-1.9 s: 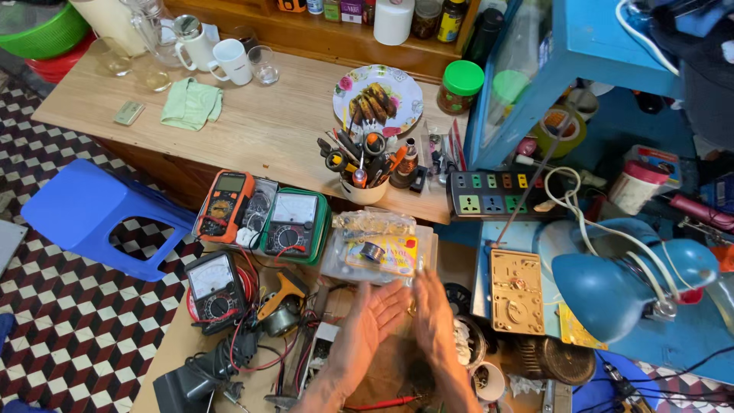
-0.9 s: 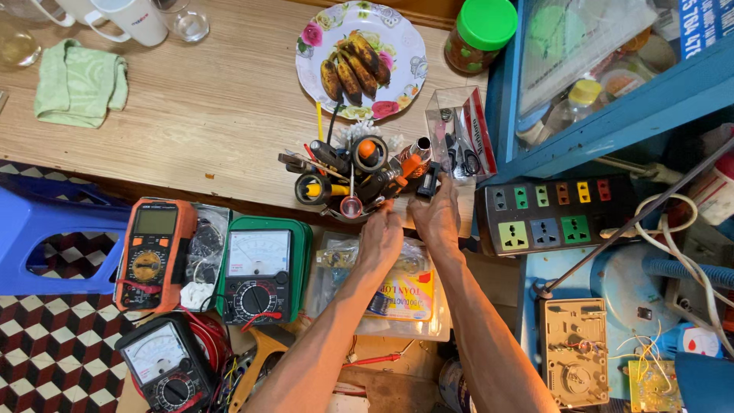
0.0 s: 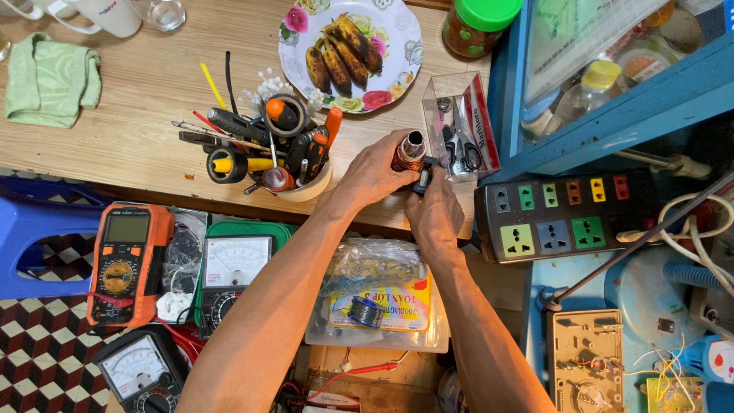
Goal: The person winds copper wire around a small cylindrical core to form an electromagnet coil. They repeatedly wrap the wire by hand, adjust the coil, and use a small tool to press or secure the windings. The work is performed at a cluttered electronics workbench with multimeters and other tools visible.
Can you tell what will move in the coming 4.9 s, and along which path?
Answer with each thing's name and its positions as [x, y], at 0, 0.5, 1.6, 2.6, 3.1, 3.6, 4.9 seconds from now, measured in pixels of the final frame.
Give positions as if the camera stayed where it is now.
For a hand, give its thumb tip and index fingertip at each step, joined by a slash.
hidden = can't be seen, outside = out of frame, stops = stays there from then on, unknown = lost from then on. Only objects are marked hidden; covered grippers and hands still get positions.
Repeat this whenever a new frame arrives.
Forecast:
copper wire spool on metal shaft: [407, 154] [408, 158] [397, 166] [356, 223] [408, 376] [425, 375] [401, 380]
small black bobbin with copper winding: [424, 177] [428, 174] [427, 175] [419, 256] outside [444, 412] outside
left hand: [424, 175]/[419, 122] [418, 198]/[413, 132] [427, 186]/[397, 135] [378, 251]/[347, 193] [430, 411]/[409, 360] [450, 405]/[433, 344] outside/[391, 380]
right hand: [410, 195]/[434, 165] [415, 194]/[429, 178] [417, 200]/[424, 191] [419, 277]/[427, 264] outside outside outside

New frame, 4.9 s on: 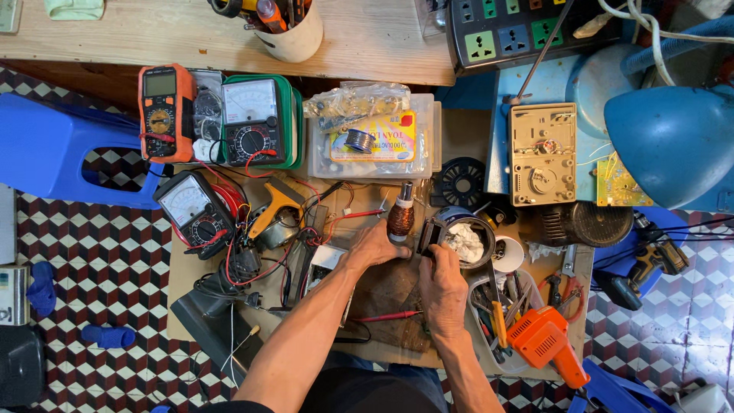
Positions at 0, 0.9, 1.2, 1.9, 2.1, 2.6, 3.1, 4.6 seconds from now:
small black bobbin with copper winding: [431, 237] [426, 235] [414, 232] [368, 216] [345, 211] [337, 214] [328, 214] [279, 221]
left hand: [418, 255]/[393, 224] [409, 239]/[384, 206] [396, 213]/[404, 213] [372, 217]/[380, 220] [346, 205]/[354, 210] [333, 208]/[343, 211] [324, 210]/[335, 215] [274, 218]/[290, 216]
right hand: [425, 259]/[432, 246] [422, 255]/[429, 244] [414, 256]/[420, 241] [382, 249]/[379, 226] [380, 248]/[390, 218] [385, 212]/[421, 200] [384, 218]/[420, 205] [386, 220]/[420, 203]

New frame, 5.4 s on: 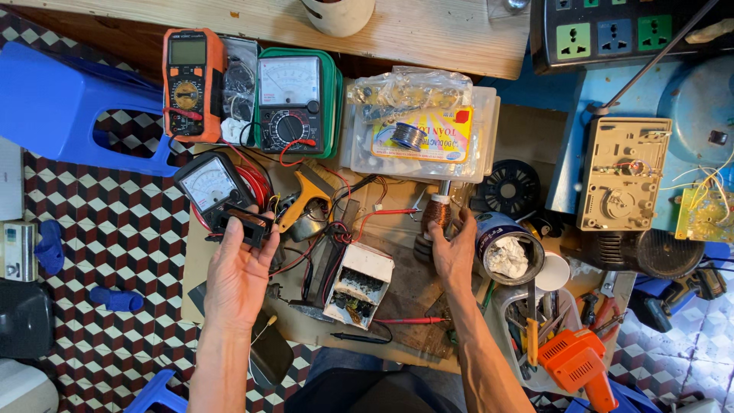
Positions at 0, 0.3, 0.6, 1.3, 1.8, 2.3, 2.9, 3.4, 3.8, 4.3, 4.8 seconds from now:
small black bobbin with copper winding: [245, 225] [211, 225] [161, 219] [61, 250] outside outside [493, 336] [486, 324] [475, 296] [441, 252] [395, 229]
left hand: [230, 224]/[250, 211] [194, 222]/[211, 206] [141, 219]/[162, 199] [29, 257]/[69, 215] outside outside [499, 346]/[506, 320] [495, 311]/[516, 298] [484, 290]/[486, 276] [440, 247]/[438, 237] [403, 231]/[392, 210]
right hand: [433, 223]/[466, 208] [433, 221]/[465, 204] [428, 220]/[466, 201] [451, 286]/[468, 260] outside outside/[490, 372] [530, 332]/[527, 320] [545, 315]/[540, 302] [562, 325]/[550, 316] [571, 331]/[563, 321] [571, 321]/[563, 313]

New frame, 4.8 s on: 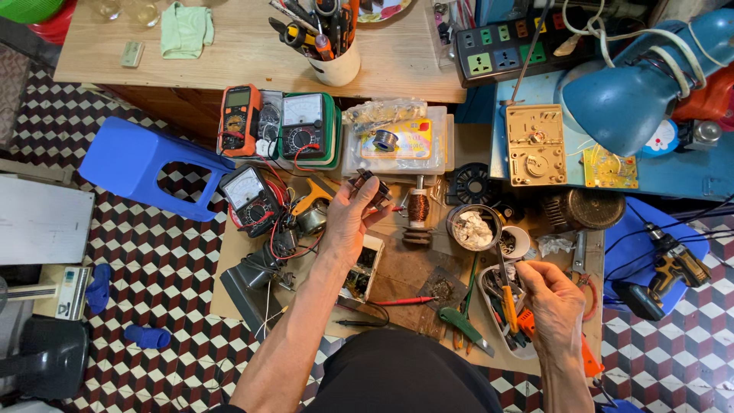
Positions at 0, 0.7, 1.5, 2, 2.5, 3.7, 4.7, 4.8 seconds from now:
small black bobbin with copper winding: [372, 190] [393, 200] [400, 202] [433, 210] [447, 216] [461, 228] stops
left hand: [373, 184]/[371, 183] [404, 204]/[397, 184] [408, 212]/[405, 190] [445, 226]/[436, 198] [456, 214]/[449, 199] [458, 243]/[466, 214] [469, 243]/[464, 213] [470, 243]/[464, 215]
right hand: [523, 267]/[519, 265] [508, 273]/[523, 248] [473, 246]/[467, 263] [436, 251]/[449, 213] [456, 241]/[462, 235] [476, 266]/[473, 249] [499, 266]/[495, 254] [498, 258]/[492, 247]

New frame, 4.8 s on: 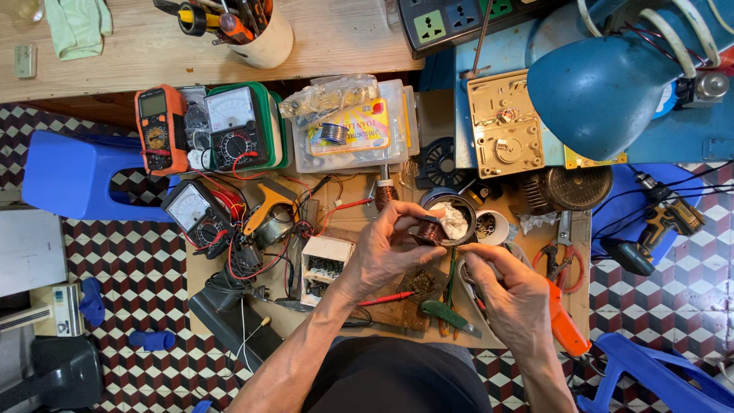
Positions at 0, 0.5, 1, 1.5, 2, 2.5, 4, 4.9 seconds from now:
small black bobbin with copper winding: [429, 231] [419, 246] [408, 232] [404, 230] [403, 236] [404, 237] [466, 209] [460, 210]
left hand: [435, 252]/[428, 216] [413, 254]/[427, 221] [389, 224]/[421, 215] [389, 220]/[421, 214] [390, 224]/[417, 220] [392, 225]/[415, 221] [457, 193]/[476, 198] [452, 195]/[465, 192]
right hand: [470, 260]/[464, 247] [446, 270]/[441, 253] [413, 254]/[421, 250] [405, 243]/[414, 239] [405, 219]/[410, 215] [403, 206]/[404, 204] [507, 171]/[494, 173] [491, 199]/[486, 203]

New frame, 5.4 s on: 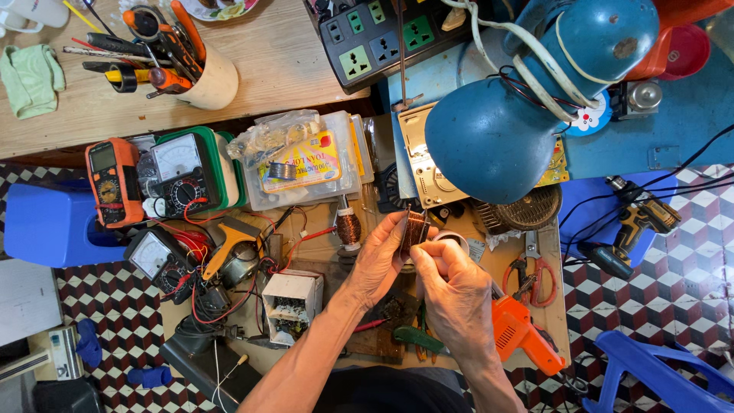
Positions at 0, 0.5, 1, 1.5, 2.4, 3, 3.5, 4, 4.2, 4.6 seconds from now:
small black bobbin with copper winding: [415, 232] [413, 233] [413, 234] [408, 240] [406, 235] [396, 239] [406, 238] [395, 235] [390, 228] [388, 218]
left hand: [400, 221]/[417, 217] [398, 223]/[413, 218] [398, 225]/[418, 221] [386, 234]/[415, 230] [396, 240]/[414, 226] [379, 239]/[395, 234] [385, 244]/[396, 230] [388, 238]/[390, 213] [384, 239]/[384, 208] [381, 226]/[385, 187]
right hand: [418, 253]/[415, 254] [411, 257]/[411, 257] [410, 261]/[413, 257] [409, 270]/[413, 264] [406, 267]/[410, 260] [412, 263]/[412, 257] [445, 249]/[438, 259] [429, 264]/[420, 263] [419, 263]/[412, 263] [413, 257]/[408, 256]

